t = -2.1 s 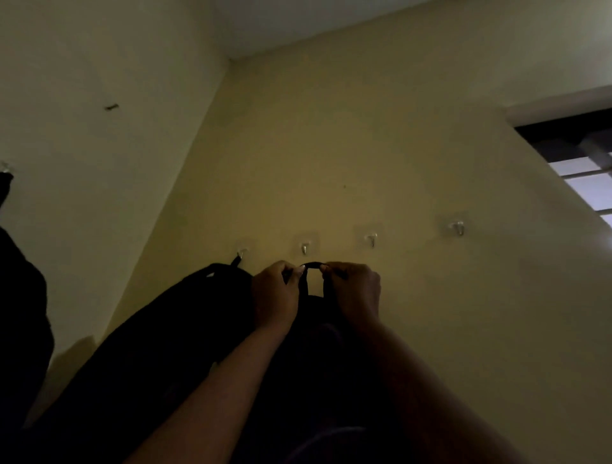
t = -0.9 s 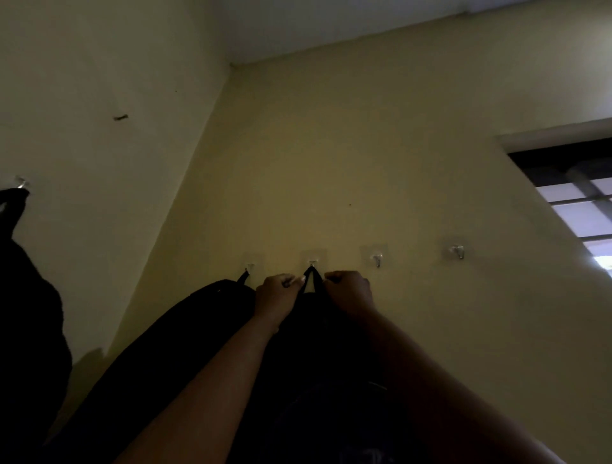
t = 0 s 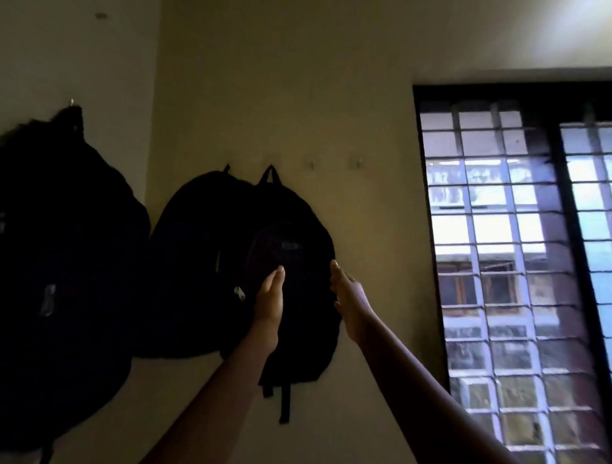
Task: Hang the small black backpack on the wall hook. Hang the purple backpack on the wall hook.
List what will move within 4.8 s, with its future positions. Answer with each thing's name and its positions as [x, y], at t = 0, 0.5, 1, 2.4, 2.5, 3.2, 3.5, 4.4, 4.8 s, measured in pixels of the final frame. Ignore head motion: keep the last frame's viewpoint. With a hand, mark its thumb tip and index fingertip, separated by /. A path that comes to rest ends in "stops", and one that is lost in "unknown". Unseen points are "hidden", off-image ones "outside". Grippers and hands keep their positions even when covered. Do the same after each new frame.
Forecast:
left hand: [283, 272]/[281, 273] outside unknown
right hand: [333, 266]/[329, 274] outside unknown

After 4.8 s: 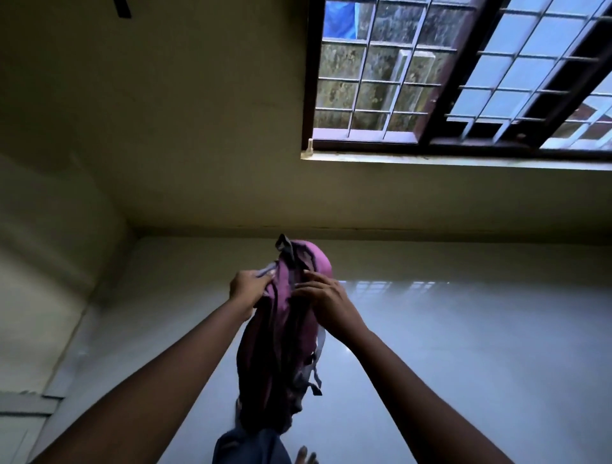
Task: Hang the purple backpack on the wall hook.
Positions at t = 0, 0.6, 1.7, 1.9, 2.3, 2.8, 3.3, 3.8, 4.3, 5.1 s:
purple backpack: [282, 340] [282, 343] [229, 161] [176, 72] outside outside outside outside outside outside
left hand: [275, 275]/[273, 283] [294, 296]/[287, 311] [193, 31]/[196, 32] outside outside outside outside outside outside outside
right hand: [312, 297]/[295, 289] [313, 277]/[315, 277] [221, 49]/[219, 42] outside outside outside outside outside outside outside

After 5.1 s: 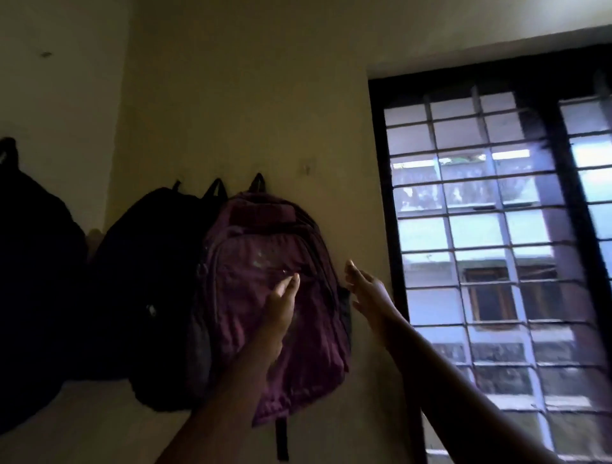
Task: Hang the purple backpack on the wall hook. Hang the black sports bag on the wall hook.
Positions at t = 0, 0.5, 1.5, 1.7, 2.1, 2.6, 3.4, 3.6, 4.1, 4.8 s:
left hand: [297, 276]/[296, 276] outside unknown
right hand: [345, 262]/[339, 271] outside unknown

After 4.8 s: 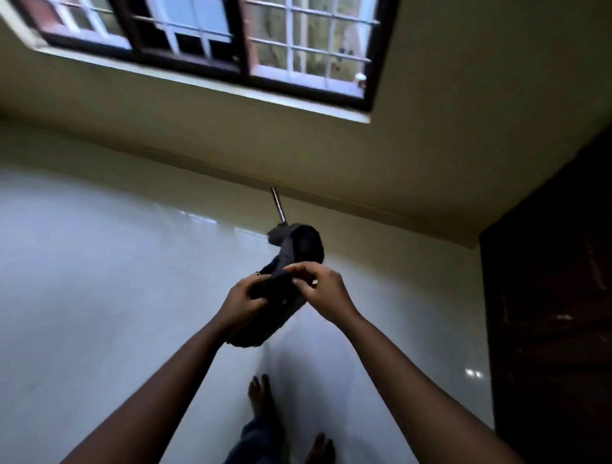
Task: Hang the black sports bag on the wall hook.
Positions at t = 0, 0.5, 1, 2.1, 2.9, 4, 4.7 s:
black sports bag with white lettering: [277, 292] [73, 333] outside outside outside outside outside
left hand: [269, 301]/[282, 282] [51, 255]/[82, 229] outside outside outside outside outside
right hand: [298, 283]/[287, 270] [113, 229]/[110, 237] outside outside outside outside outside

